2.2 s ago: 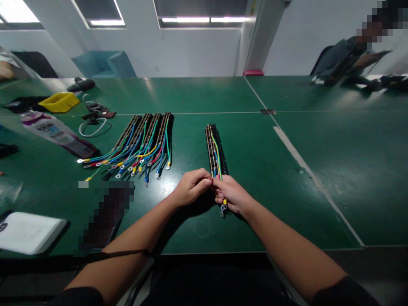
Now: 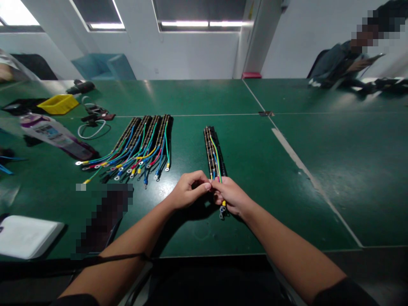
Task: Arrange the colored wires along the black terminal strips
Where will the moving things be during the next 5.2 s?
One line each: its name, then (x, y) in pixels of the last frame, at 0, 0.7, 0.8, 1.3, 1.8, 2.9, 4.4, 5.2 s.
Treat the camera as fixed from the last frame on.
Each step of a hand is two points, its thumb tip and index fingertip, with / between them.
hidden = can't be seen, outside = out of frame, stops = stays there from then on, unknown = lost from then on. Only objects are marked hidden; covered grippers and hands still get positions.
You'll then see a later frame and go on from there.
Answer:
left hand: (210, 185)/(208, 188) (211, 194)/(204, 195) (211, 192)/(204, 195) (211, 194)/(205, 195) (211, 194)/(205, 196) (209, 191)/(203, 195) stops

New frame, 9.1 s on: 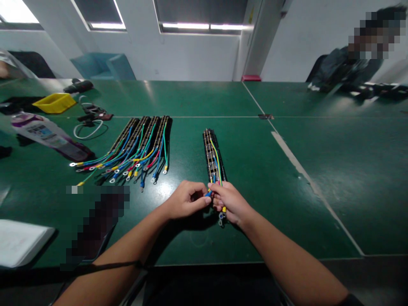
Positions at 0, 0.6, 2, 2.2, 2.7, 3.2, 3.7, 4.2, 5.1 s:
left hand: (210, 200)/(204, 204) (211, 197)/(209, 195) (209, 194)/(207, 197) (210, 194)/(206, 197) (210, 193)/(205, 199) (209, 196)/(208, 195) stops

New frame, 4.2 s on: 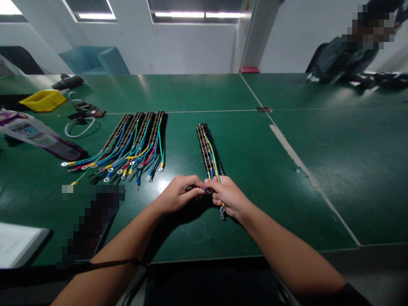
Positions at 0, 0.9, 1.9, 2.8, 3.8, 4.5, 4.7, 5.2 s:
left hand: (203, 190)/(204, 191) (205, 195)/(203, 191) (205, 191)/(200, 195) (207, 190)/(198, 197) (207, 192)/(197, 199) (208, 192)/(198, 199) (207, 192)/(198, 199) (206, 192)/(200, 195)

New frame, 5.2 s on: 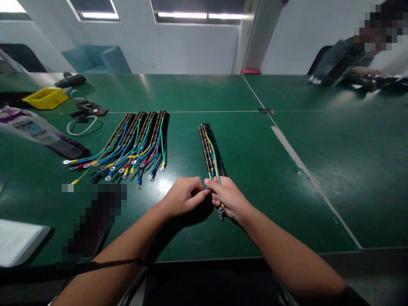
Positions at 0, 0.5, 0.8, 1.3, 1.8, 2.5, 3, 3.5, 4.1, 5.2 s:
left hand: (207, 192)/(201, 195) (208, 192)/(201, 196) (208, 191)/(200, 196) (207, 191)/(204, 189) (209, 190)/(205, 192) (211, 189)/(208, 190) (208, 188)/(206, 190) (209, 182)/(206, 188) (204, 185)/(202, 188) (209, 194)/(204, 198)

